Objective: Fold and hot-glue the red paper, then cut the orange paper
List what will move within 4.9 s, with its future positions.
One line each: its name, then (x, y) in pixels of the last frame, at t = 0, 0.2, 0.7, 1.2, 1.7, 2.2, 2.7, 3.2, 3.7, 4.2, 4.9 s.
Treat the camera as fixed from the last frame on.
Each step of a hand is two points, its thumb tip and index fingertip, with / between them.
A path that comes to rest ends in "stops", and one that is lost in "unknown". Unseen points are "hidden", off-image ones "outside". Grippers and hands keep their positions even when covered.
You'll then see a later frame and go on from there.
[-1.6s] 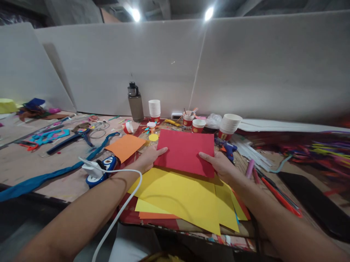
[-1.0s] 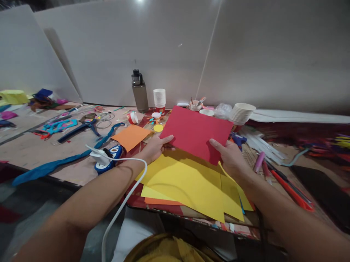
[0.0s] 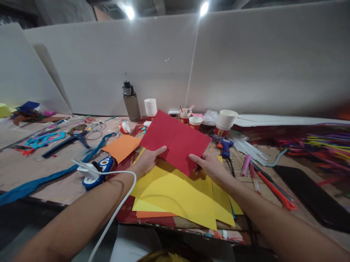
red paper sheet: (175, 142) (173, 144) (177, 158) (181, 168) (178, 170) stops
left hand: (165, 145)/(162, 138) (156, 138)/(157, 135) (160, 142)/(163, 144) (157, 141)/(154, 137) (178, 162)/(180, 161) (181, 171)/(184, 162) (165, 150)/(167, 147) (137, 149)/(135, 148) (146, 136)/(147, 137) (169, 156)/(174, 156) (166, 151)/(170, 150)
right hand: (187, 155)/(189, 164) (186, 161)/(191, 171) (198, 161)/(207, 165) (199, 158)/(215, 163) (181, 170)/(179, 162) (183, 166)/(187, 167) (187, 158)/(188, 165) (187, 165)/(185, 168) (171, 149)/(169, 150) (151, 138)/(154, 133) (154, 133)/(156, 133)

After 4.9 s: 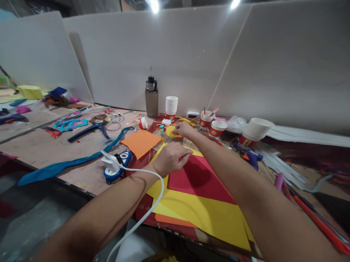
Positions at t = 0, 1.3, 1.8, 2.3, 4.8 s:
orange paper sheet: (141, 142) (141, 142) (141, 142) (141, 142) (154, 124)
yellow paper circle: (171, 132) (181, 142) (189, 133) (174, 138) (174, 138)
left hand: (189, 155)/(193, 155) (181, 142)/(176, 143) (185, 149)/(181, 157) (198, 172)/(189, 172) (159, 127)/(157, 127)
right hand: (172, 133)/(175, 134) (182, 145)/(186, 146) (189, 134)/(189, 135) (173, 134)/(175, 132) (171, 131)/(173, 129)

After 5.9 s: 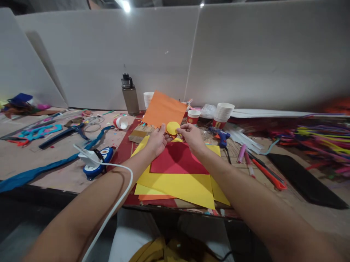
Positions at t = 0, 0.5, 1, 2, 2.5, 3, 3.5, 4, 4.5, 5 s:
orange paper sheet: (165, 112) (167, 112) (170, 114) (169, 113) (168, 111) (166, 111) (167, 110) (163, 111) (162, 112) (157, 109)
yellow paper circle: (173, 128) (173, 129) (173, 130) (171, 130) (171, 130) (169, 128) (170, 129) (167, 129) (165, 129) (161, 125)
left hand: (167, 123)/(169, 124) (173, 126)/(171, 124) (172, 126)/(171, 130) (175, 128)/(172, 125) (176, 128)/(172, 125) (173, 127)/(170, 125) (174, 128)/(172, 126) (171, 128)/(167, 124) (170, 128)/(165, 125) (165, 123)/(161, 121)
right hand: (176, 129)/(180, 128) (176, 124)/(179, 130) (176, 126)/(178, 130) (174, 127)/(179, 132) (174, 127)/(178, 131) (176, 125)/(178, 131) (173, 129)/(177, 132) (223, 132)/(223, 133) (243, 136)/(241, 137) (191, 133)/(191, 132)

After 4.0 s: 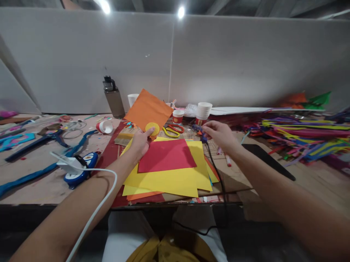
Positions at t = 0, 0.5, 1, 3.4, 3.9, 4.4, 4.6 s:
orange paper sheet: (148, 112) (147, 113) (141, 110) (148, 99) stops
yellow paper circle: (153, 129) (151, 129) (147, 126) (158, 118) stops
yellow and red handled scissors: (171, 130) (171, 130) (170, 128) (176, 135) stops
left hand: (156, 128)/(152, 125) (155, 127)/(150, 126) (150, 123)/(146, 122) (160, 114)/(159, 115) stops
right hand: (203, 128)/(203, 129) (220, 131)/(218, 132) (176, 131)/(176, 130) (169, 135)/(167, 136) (169, 135)/(168, 138) stops

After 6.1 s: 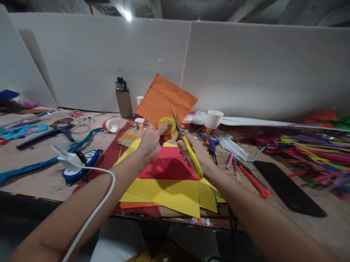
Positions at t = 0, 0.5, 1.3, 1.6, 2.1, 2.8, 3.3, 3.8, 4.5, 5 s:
orange paper sheet: (166, 102) (168, 101) (169, 101) (169, 101) (170, 101) (170, 102) (171, 103) (172, 103) (174, 105) (174, 105)
left hand: (173, 123)/(168, 120) (172, 123)/(168, 120) (174, 125)/(169, 121) (174, 125)/(169, 120) (174, 126)/(168, 122) (173, 126)/(169, 122) (172, 126)/(170, 122) (171, 127)/(170, 122) (175, 131)/(171, 124) (173, 130)/(171, 125)

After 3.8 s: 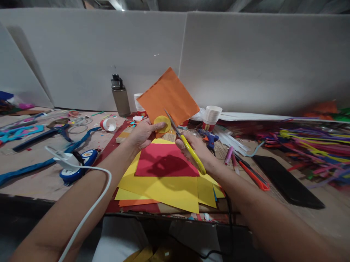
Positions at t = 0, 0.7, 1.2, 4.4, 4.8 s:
orange paper sheet: (168, 99) (171, 101) (171, 101) (171, 110) (171, 112)
yellow paper circle: (162, 124) (164, 126) (164, 126) (160, 130) (160, 131)
left hand: (168, 124)/(167, 119) (172, 127)/(168, 120) (170, 126)/(169, 122) (166, 131)/(168, 127) (166, 133)/(167, 128)

